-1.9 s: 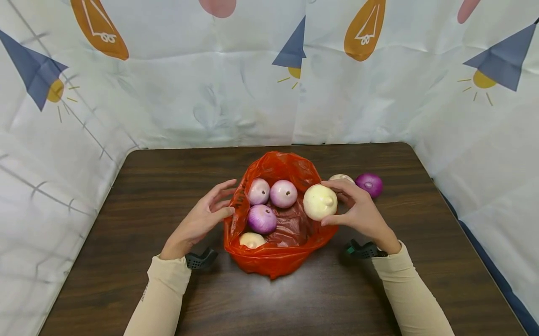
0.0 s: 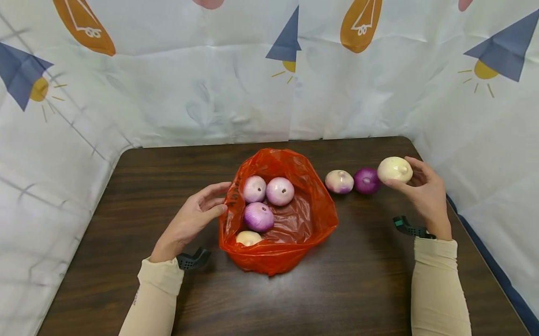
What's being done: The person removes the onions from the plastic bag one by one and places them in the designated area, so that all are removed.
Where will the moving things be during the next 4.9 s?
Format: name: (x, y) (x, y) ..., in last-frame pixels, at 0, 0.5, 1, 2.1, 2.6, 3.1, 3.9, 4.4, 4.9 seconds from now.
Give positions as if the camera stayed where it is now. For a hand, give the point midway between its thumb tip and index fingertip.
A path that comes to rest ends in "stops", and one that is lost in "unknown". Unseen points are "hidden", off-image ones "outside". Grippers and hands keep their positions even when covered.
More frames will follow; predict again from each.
cream-white peeled onion: (394, 172) (400, 177) (399, 183) (394, 187) stops
right hand: (393, 170) (399, 175) (398, 181) (398, 183) (401, 173) (367, 168) (297, 186) (264, 215) (247, 232)

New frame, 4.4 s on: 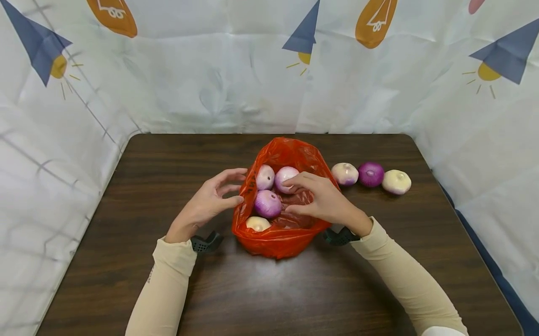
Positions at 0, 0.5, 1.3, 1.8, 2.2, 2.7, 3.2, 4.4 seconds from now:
cream onion with purple tinge: (258, 224) (258, 224) (258, 224) (256, 227) (257, 229) (258, 229) (261, 228) (275, 209)
right hand: (277, 201) (260, 217) (246, 224) (242, 231) (242, 234) (243, 235) (246, 234) (267, 217)

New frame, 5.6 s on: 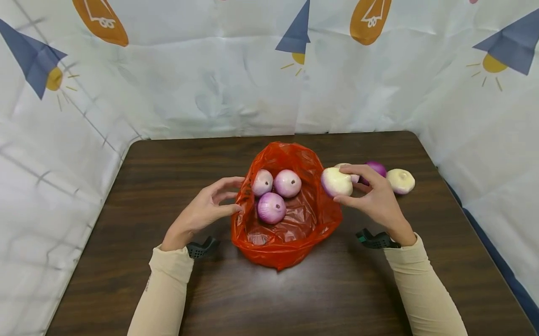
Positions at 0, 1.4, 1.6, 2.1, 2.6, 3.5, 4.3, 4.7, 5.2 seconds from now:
cream onion with purple tinge: (337, 183) (353, 196) (353, 198) (354, 201) (353, 205) stops
right hand: (331, 185) (345, 196) (345, 199) (346, 203) (347, 205) (348, 192) (317, 178) (299, 176) (278, 179)

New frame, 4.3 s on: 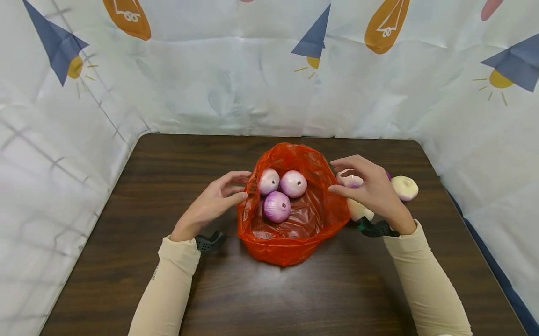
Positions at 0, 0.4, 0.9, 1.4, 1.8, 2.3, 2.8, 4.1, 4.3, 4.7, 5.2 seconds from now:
purple-and-white striped onion: (277, 207) (277, 207) (277, 207) (277, 207) (276, 208) (275, 208) (274, 210) (272, 216) (274, 214) (280, 211) (288, 206)
right hand: (325, 179) (307, 176) (287, 178) (272, 196) (268, 204) (266, 204) (265, 208) (263, 217) (265, 216) (272, 213) (282, 209)

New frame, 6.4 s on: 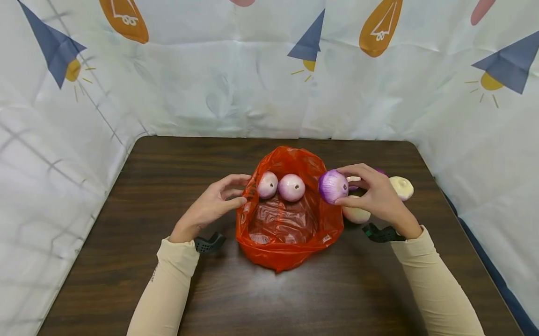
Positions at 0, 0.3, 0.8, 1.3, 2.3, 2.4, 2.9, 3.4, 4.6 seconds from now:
purple-and-white striped onion: (334, 187) (347, 185) (370, 187) (382, 193) (385, 201) (385, 201) (385, 203) stops
right hand: (331, 190) (345, 188) (367, 189) (378, 195) (381, 203) (381, 203) (382, 205) stops

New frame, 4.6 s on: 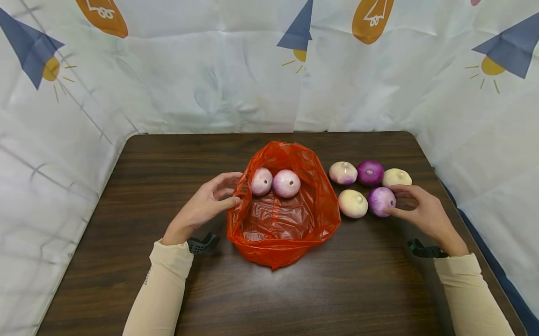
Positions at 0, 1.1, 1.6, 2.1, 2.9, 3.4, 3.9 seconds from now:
right hand: (383, 201) (367, 189) (345, 184) (322, 181) (293, 181) (282, 182) (275, 182)

